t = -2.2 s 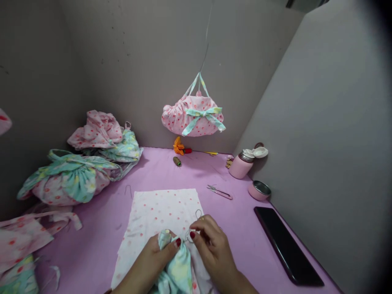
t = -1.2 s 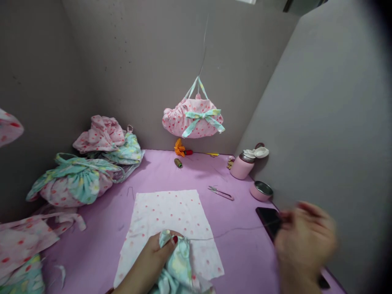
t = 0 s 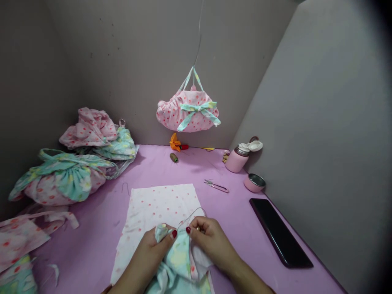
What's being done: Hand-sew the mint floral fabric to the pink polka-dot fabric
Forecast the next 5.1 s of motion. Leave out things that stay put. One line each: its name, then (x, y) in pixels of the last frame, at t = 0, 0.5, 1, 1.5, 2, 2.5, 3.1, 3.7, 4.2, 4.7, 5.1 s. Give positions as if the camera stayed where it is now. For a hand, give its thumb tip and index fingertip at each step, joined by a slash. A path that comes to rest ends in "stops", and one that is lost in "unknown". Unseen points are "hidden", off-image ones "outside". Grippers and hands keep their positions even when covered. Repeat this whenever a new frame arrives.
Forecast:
mint floral and pink polka-dot fabric piece: (179, 260) (177, 263) (177, 262) (177, 262) (179, 264) (178, 264) (179, 266) (177, 268) (178, 267) (177, 266) (171, 260)
sewing needle with dark thread: (190, 228) (182, 230) (180, 230) (181, 231) (182, 234) (183, 235) (182, 235) (184, 227) (213, 222) (204, 223) (197, 224)
left hand: (180, 230)/(177, 241) (177, 229)/(183, 233) (177, 229)/(183, 233) (177, 232)/(175, 241) (179, 233)/(177, 244) (181, 236)/(179, 243) (184, 236)/(179, 243) (186, 236)/(182, 248) (180, 233)/(179, 246) (180, 234)/(182, 241) (173, 225)/(174, 232)
right hand: (185, 229)/(190, 239) (189, 233)/(183, 241) (188, 236)/(179, 238) (187, 235)/(181, 240) (184, 236)/(183, 244) (183, 236)/(183, 241) (182, 234)/(184, 242) (185, 227)/(184, 232) (218, 204)/(219, 208) unknown

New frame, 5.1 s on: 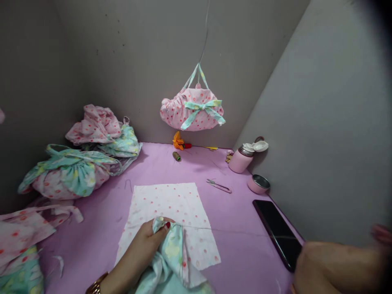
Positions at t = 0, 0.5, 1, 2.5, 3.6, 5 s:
mint floral and pink polka-dot fabric piece: (171, 258) (177, 260) (176, 254) (174, 257) (177, 260) (178, 268)
sewing needle with dark thread: (199, 224) (191, 225) (183, 229) (182, 231) (183, 234) (184, 240)
left hand: (174, 224)/(175, 230) (179, 227)/(178, 237) (177, 227)/(176, 236) (176, 226)/(176, 240) (178, 230)/(179, 238) (184, 239)/(179, 246)

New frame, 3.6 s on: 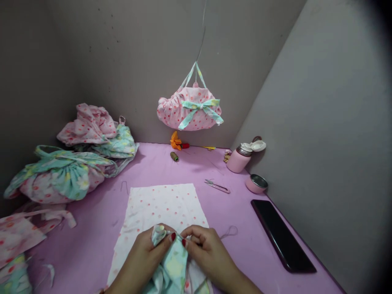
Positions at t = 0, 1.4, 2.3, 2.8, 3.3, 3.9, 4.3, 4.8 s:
mint floral and pink polka-dot fabric piece: (175, 265) (176, 274) (176, 271) (174, 266) stops
sewing needle with dark thread: (181, 237) (182, 244) (196, 235) (328, 219) (203, 219) (188, 234) (191, 229) (181, 235)
left hand: (176, 234)/(177, 242) (182, 243)/(177, 250) (179, 235)/(174, 247) (175, 230)/(174, 241) stops
right hand: (183, 242)/(178, 246) (182, 246)/(183, 250) (201, 227)/(196, 231) (307, 211)/(328, 216) (203, 217)/(203, 225) (183, 239)/(187, 248) (193, 228)/(190, 236) (188, 239)/(181, 243)

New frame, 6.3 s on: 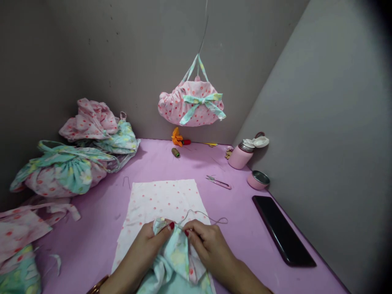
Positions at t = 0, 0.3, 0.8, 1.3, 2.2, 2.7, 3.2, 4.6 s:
mint floral and pink polka-dot fabric piece: (176, 256) (176, 256) (176, 258) (178, 259) (178, 263) stops
sewing needle with dark thread: (183, 229) (183, 229) (182, 229) (182, 230) (184, 233) (185, 223) (214, 216) (208, 210)
left hand: (177, 225)/(174, 236) (177, 226)/(175, 237) (176, 226)/(176, 238) (177, 227)/(176, 239) (183, 233)/(179, 242) (184, 233)/(179, 242) (179, 233)/(179, 243) (180, 231)/(180, 243)
right hand: (190, 233)/(182, 236) (189, 232)/(180, 231) (189, 234)/(177, 232) (186, 234)/(178, 236) (185, 233)/(184, 239) (187, 228)/(183, 225) (220, 202)/(221, 205) (210, 205)/(211, 213)

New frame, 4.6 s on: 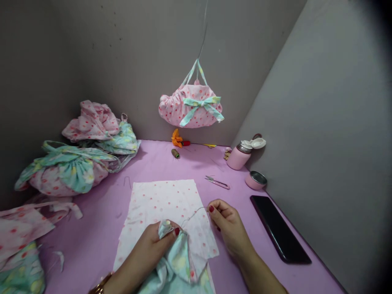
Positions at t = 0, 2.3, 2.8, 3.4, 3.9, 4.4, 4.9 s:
mint floral and pink polka-dot fabric piece: (178, 260) (172, 266) (173, 263) (174, 255) (177, 251) stops
sewing needle with dark thread: (208, 207) hidden (207, 219) (185, 215) (181, 223) stops
left hand: (180, 228)/(180, 239) (170, 224)/(168, 235) (174, 223)/(175, 231) stops

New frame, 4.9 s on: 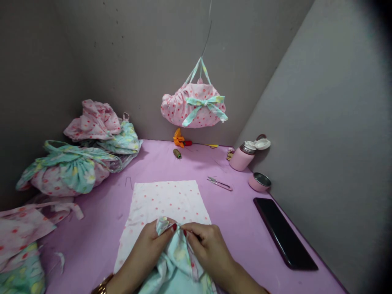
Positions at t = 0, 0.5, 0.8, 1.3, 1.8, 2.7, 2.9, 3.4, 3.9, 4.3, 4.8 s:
mint floral and pink polka-dot fabric piece: (178, 256) (178, 258) (178, 259) (178, 260) (178, 260) (179, 262) stops
sewing needle with dark thread: (181, 228) (182, 229) (181, 230) (182, 231) (184, 231) (185, 233) (183, 232) (184, 230) (256, 201) (188, 233) (236, 193)
left hand: (177, 225)/(177, 234) (175, 228)/(177, 235) (177, 231)/(177, 237) (176, 230)/(175, 238) (178, 230)/(176, 237) (183, 230)/(180, 237) (184, 232)/(179, 238) (184, 232)/(179, 241) stops
right hand: (189, 234)/(176, 232) (188, 237)/(181, 237) (186, 236)/(178, 236) (185, 236)/(183, 238) (184, 235)/(183, 238) (184, 234)/(183, 236) (183, 233)/(184, 239) (185, 235)/(180, 231) (266, 191)/(271, 199) (190, 238)/(186, 233) (235, 192)/(238, 197)

